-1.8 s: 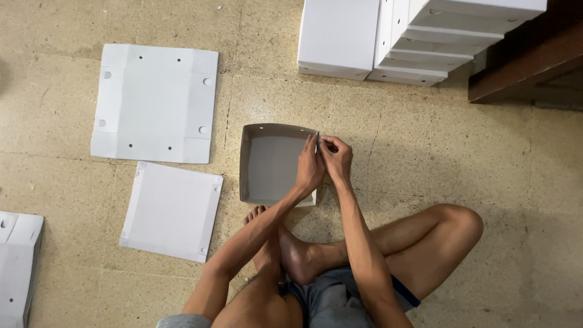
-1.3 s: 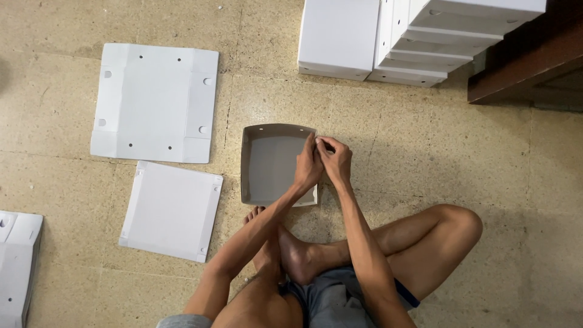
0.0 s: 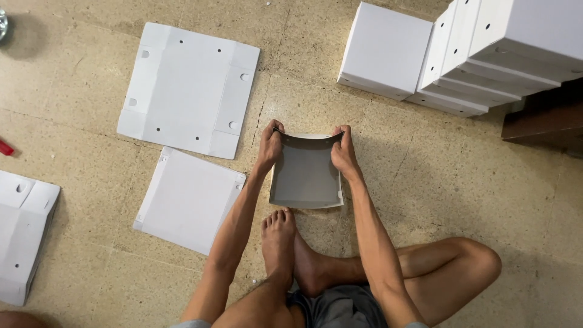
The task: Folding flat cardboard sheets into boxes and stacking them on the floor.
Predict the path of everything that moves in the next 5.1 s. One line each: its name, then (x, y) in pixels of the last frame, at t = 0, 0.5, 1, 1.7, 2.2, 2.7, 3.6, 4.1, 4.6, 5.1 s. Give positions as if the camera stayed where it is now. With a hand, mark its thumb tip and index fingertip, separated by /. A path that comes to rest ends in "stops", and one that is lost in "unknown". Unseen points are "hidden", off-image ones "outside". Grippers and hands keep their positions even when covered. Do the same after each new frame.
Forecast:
deep open cardboard box: (306, 171) (305, 170) (306, 171) (308, 169) (312, 160) (311, 157) (329, 138) stops
left hand: (280, 136)/(285, 132) (278, 135)/(283, 131) (279, 133)/(284, 132) (269, 169)/(259, 146) (281, 193)/(272, 167) (281, 190)/(276, 167) (299, 171)/(285, 144) (294, 164)/(290, 145) (296, 162)/(290, 145) (282, 152)/(279, 134)
right hand: (339, 144)/(334, 132) (338, 146)/(333, 133) (338, 145)/(333, 132) (358, 163)/(362, 141) (331, 195)/(343, 179) (334, 192)/(341, 175) (338, 182)/(359, 155) (344, 171)/(356, 155) (343, 169)/(356, 153) (359, 171)/(374, 153)

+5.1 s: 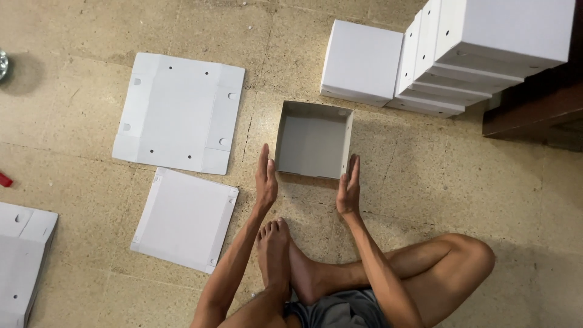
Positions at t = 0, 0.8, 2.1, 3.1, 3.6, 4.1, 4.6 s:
deep open cardboard box: (313, 142) (297, 138) (204, 103) stops
white and grey cardboard lid sheet: (185, 219) (185, 219) (188, 219) (181, 220) (177, 226) (66, 247) (300, 182)
left hand: (270, 160)/(266, 143) (255, 156)/(259, 143) (204, 208)/(189, 196) (240, 220)/(202, 197) (212, 227)/(200, 204) (1, 297)/outside (255, 167)/(259, 157)
right hand: (343, 172)/(357, 155) (328, 164)/(330, 147) (232, 203)/(237, 187) (225, 199)/(231, 197) (216, 207)/(211, 188) (221, 212)/(213, 196) (348, 173)/(348, 156)

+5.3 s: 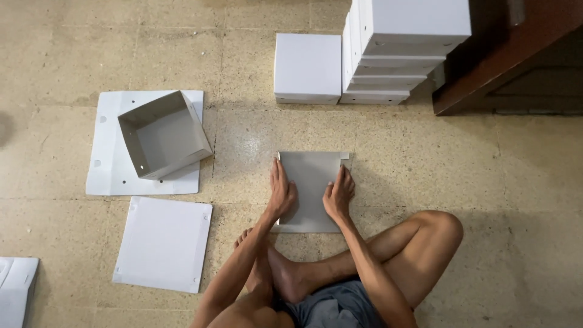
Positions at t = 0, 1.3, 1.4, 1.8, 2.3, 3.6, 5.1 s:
left hand: (293, 183)/(280, 159) (289, 172)/(276, 155) (289, 170)/(274, 150) (291, 170)/(280, 148) (293, 168)/(284, 149) (280, 219)/(262, 218) (280, 224)/(276, 223)
right hand: (330, 184)/(341, 166) (323, 178)/(337, 159) (329, 172)/(340, 159) (332, 165)/(338, 151) (318, 166)/(331, 149) (335, 227)/(341, 227) (325, 232)/(334, 223)

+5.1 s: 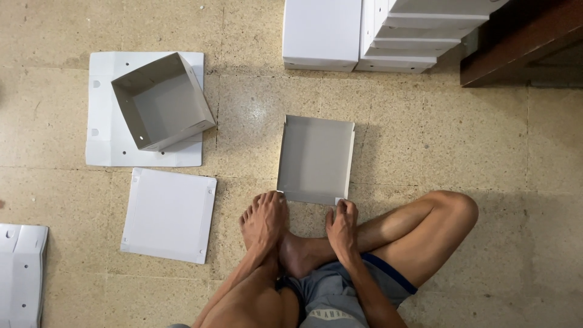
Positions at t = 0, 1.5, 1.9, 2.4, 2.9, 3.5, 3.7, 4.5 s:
white and grey cardboard lid sheet: (315, 160) (316, 160) (318, 158) (321, 152) (323, 154) (311, 166) (302, 169) (301, 170)
left hand: (283, 202)/(278, 201) (283, 195)/(271, 187) (282, 198)/(279, 176) (283, 179)/(281, 180) (279, 173)/(277, 177) (303, 118)/(305, 117) (325, 122)/(326, 124) (341, 130)/(337, 126)
right hand: (330, 210)/(339, 201) (339, 204)/(347, 202) (342, 198)/(347, 200) (345, 187)/(351, 192) (341, 194)/(348, 195) (328, 176)/(329, 173) (336, 164)/(345, 151) (340, 149)/(342, 149)

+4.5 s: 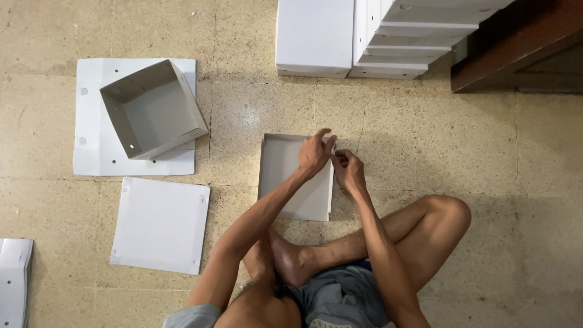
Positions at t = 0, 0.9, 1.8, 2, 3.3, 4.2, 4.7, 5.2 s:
white and grey cardboard lid sheet: (295, 178) (296, 179) (295, 179) (295, 179) (293, 177) (299, 134) (289, 146) (280, 157)
left hand: (334, 137)/(331, 134) (328, 153)/(329, 148) (330, 154)/(331, 149) (329, 155)/(331, 149) (322, 155)/(325, 148) (315, 178)/(313, 170) (299, 198)/(290, 183) (311, 206)/(306, 193)
right hand: (333, 156)/(335, 156) (336, 148)/(332, 149) (335, 148)/(332, 149) (335, 149)/(332, 149) (324, 146)/(330, 152) (325, 183)/(326, 188) (336, 141)/(338, 139) (310, 193)/(314, 196)

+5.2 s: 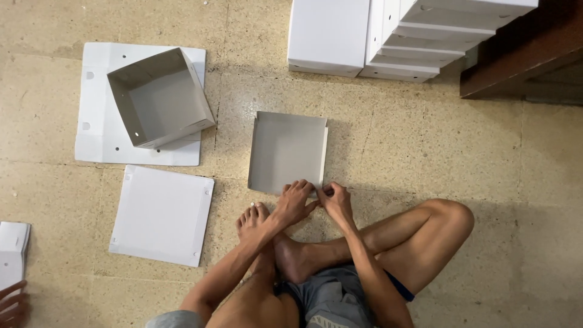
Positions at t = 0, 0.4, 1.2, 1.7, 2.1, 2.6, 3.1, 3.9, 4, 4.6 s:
white and grey cardboard lid sheet: (288, 153) (288, 153) (292, 142) (289, 143) (286, 144) (287, 144) (287, 144) (282, 145) (280, 145) (317, 157)
left hand: (316, 204)/(312, 191) (316, 200)/(310, 196) (308, 189)/(310, 188) (306, 190)/(308, 189) (305, 187)/(307, 188) (305, 188)/(308, 190) (308, 190)/(309, 189) (305, 191)/(308, 188) (306, 191)/(305, 187) (295, 203)/(295, 201)
right hand: (316, 191)/(319, 194) (322, 188)/(320, 196) (313, 189)/(312, 190) (314, 188)/(311, 190) (314, 188)/(310, 192) (312, 187)/(309, 194) (314, 187)/(311, 193) (312, 190)/(306, 188) (312, 189)/(307, 187) (301, 199)/(299, 195)

